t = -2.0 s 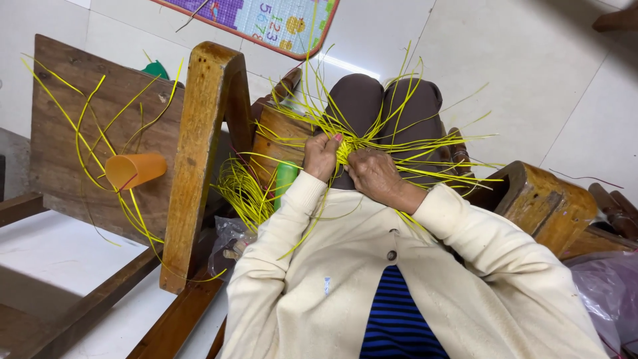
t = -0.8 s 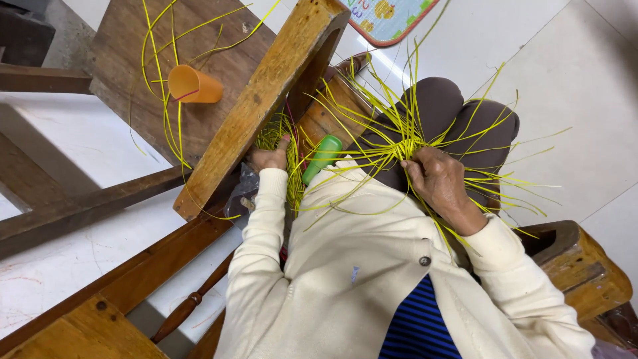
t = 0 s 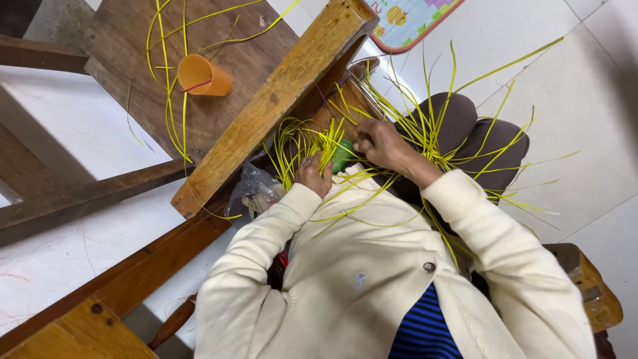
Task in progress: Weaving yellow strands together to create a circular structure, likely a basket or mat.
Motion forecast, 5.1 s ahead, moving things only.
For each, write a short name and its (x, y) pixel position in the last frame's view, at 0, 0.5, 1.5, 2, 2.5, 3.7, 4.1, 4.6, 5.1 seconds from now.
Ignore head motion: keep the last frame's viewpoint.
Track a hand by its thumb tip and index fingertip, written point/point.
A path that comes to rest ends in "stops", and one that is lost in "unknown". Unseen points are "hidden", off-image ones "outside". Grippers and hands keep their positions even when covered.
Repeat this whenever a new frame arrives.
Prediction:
bundle of loose yellow strands: (311, 150) (311, 152) (310, 155) (308, 155) (313, 161) (324, 159) (323, 158) (317, 148) (307, 158)
single long yellow strand: hidden hidden hidden hidden hidden (338, 152) (339, 152) (392, 112) outside
left hand: (331, 164)/(320, 151) (333, 167)/(326, 157) (331, 169)/(330, 161) (333, 170)/(331, 161) (311, 157)/(285, 151) (326, 167)/(325, 159) (326, 168)/(325, 160) (305, 174)/(303, 164) (323, 162)/(299, 142)
right hand: (357, 145)/(356, 142) (335, 138)/(334, 135) (341, 152)/(343, 150) (340, 144)/(342, 146) (337, 151)/(330, 152) (332, 145)/(326, 142) (331, 148)/(328, 149) (415, 103)/(421, 100) outside

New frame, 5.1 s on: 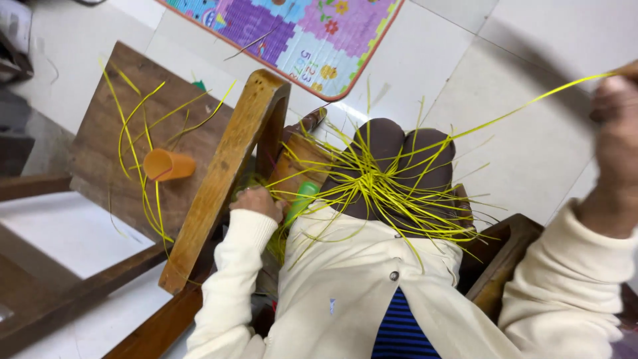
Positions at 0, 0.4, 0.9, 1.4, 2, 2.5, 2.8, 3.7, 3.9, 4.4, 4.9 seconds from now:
single long yellow strand: (518, 108) (434, 161) (409, 142) (471, 99) (487, 62) (442, 134) (412, 150) (437, 78) (400, 166) (405, 182) (442, 151)
left hand: (283, 204)/(258, 193) (421, 172)/(434, 157) (375, 151)/(384, 142) (271, 135)/(276, 127) (352, 168)/(360, 172) (381, 185)/(388, 189) (383, 193)/(389, 201) (325, 196)/(330, 199) (376, 190)/(382, 192) (391, 208)/(398, 218) (354, 230)/(360, 239)
right hand: (589, 88)/(596, 88) (442, 163)/(433, 164) (450, 136)/(448, 144) outside (498, 125)/(484, 123) (401, 184)/(390, 172) (432, 139)/(420, 133) (575, 87)/(580, 76) (430, 149)/(422, 145) (412, 163)/(406, 159) (507, 97)/(509, 103)

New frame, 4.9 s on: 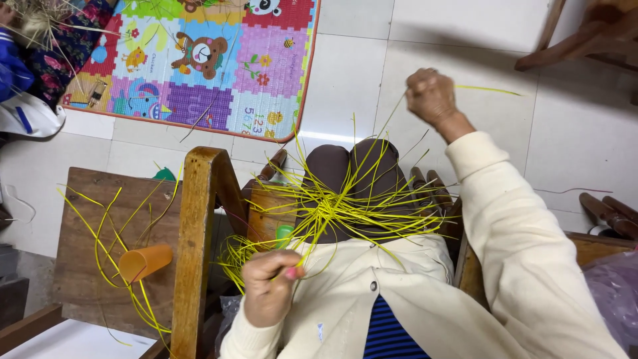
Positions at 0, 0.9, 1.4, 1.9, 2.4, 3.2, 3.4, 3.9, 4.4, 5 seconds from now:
single long yellow strand: (364, 160) (348, 88) (350, 97) (388, 139) (353, 184) (377, 146) (331, 198) (328, 201) hidden hidden
left hand: (293, 266)/(304, 272) (342, 190)/(350, 193) (348, 195)/(355, 193) (332, 235)/(338, 237) (330, 184)/(330, 173) (313, 204)/(313, 201) (320, 203)/(320, 200) (319, 203)/(323, 204) (323, 204)/(326, 206) (323, 200)/(327, 201)
right hand: (411, 89)/(415, 93) (358, 126)/(359, 123) (356, 125)/(356, 123) (415, 66)/(414, 68) (327, 168)/(328, 167) (331, 201)/(331, 200) (330, 202)/(332, 207) (335, 204)/(333, 210) (331, 200)/(322, 197) (331, 211)/(327, 210)

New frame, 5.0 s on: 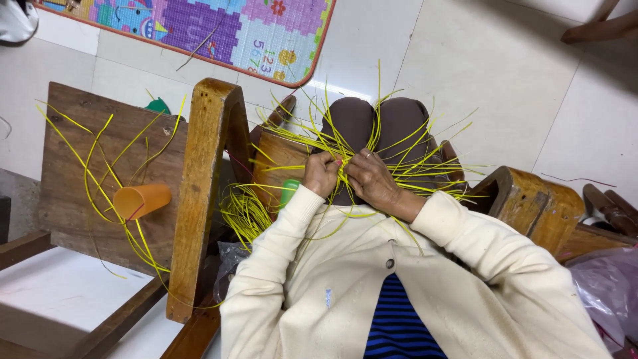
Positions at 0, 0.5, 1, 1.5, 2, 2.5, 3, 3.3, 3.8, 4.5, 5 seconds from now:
right hand: (348, 174)/(344, 172) (355, 173)/(355, 167) (358, 165)/(358, 166) (357, 162)/(358, 174) (357, 170)/(351, 175) (345, 161)/(340, 161) (347, 161)/(356, 159) (356, 177)/(359, 181) (348, 164)/(347, 164) (351, 166)/(347, 162) (344, 168)/(336, 160)

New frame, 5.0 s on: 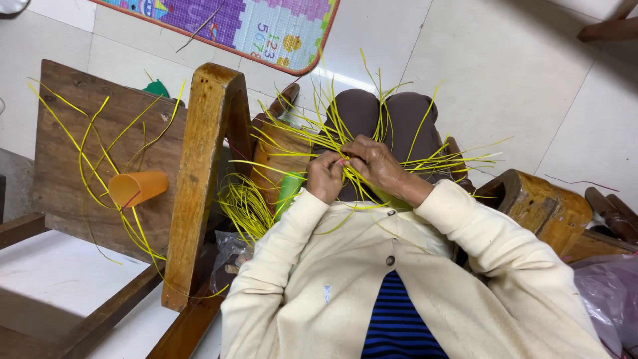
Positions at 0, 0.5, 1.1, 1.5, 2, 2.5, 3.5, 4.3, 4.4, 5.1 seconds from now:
bundle of loose yellow strands: (244, 204) (244, 204) (244, 204) (244, 204) (244, 204) (244, 204) (244, 204) (228, 199) (229, 198) (236, 272)
left hand: (340, 159)/(345, 162) (343, 160)/(349, 160) (345, 160)/(348, 161) (346, 158)/(347, 164) (348, 155)/(345, 163) (347, 157)/(347, 160) (297, 172)/(297, 168) (245, 197)/(229, 185) (246, 190)/(247, 189) (237, 163)/(245, 160)
right hand: (348, 161)/(340, 152) (352, 162)/(352, 166) (363, 176)/(375, 179) (361, 186)/(363, 185) (372, 213)/(374, 219) (334, 137)/(332, 138) (349, 163)/(347, 163) (352, 164)/(348, 162) (355, 165)/(349, 162) (349, 165)/(347, 163)

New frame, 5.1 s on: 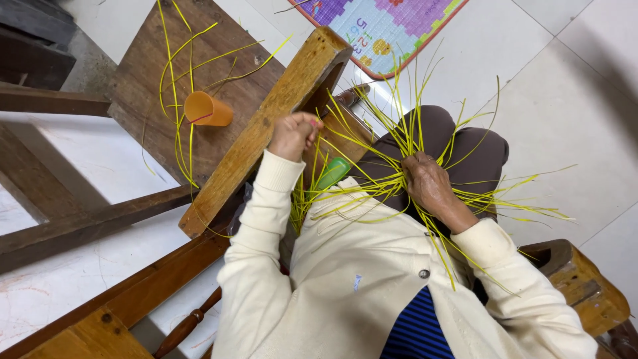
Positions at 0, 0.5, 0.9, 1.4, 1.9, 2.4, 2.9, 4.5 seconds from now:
yellow woven piece with radiating strands: (407, 171) (410, 173) (426, 180) stops
single long yellow strand: (315, 155) (351, 125) (496, 105) (489, 125) (428, 157) (468, 149) (495, 128) (483, 51)
left hand: (313, 126)/(321, 127) outside (484, 142)/(490, 146) (403, 131)/(403, 131) (417, 167)/(421, 170) (341, 171)/(347, 178) (379, 156)/(381, 162) (353, 111)/(352, 98)
right hand: (406, 172)/(405, 171) (414, 168)/(406, 146) (497, 184)/(511, 115) (569, 99)/(565, 96) (433, 155)/(431, 148) (601, 133)/(603, 137) (500, 131)/(522, 112) (571, 106)/(571, 104)

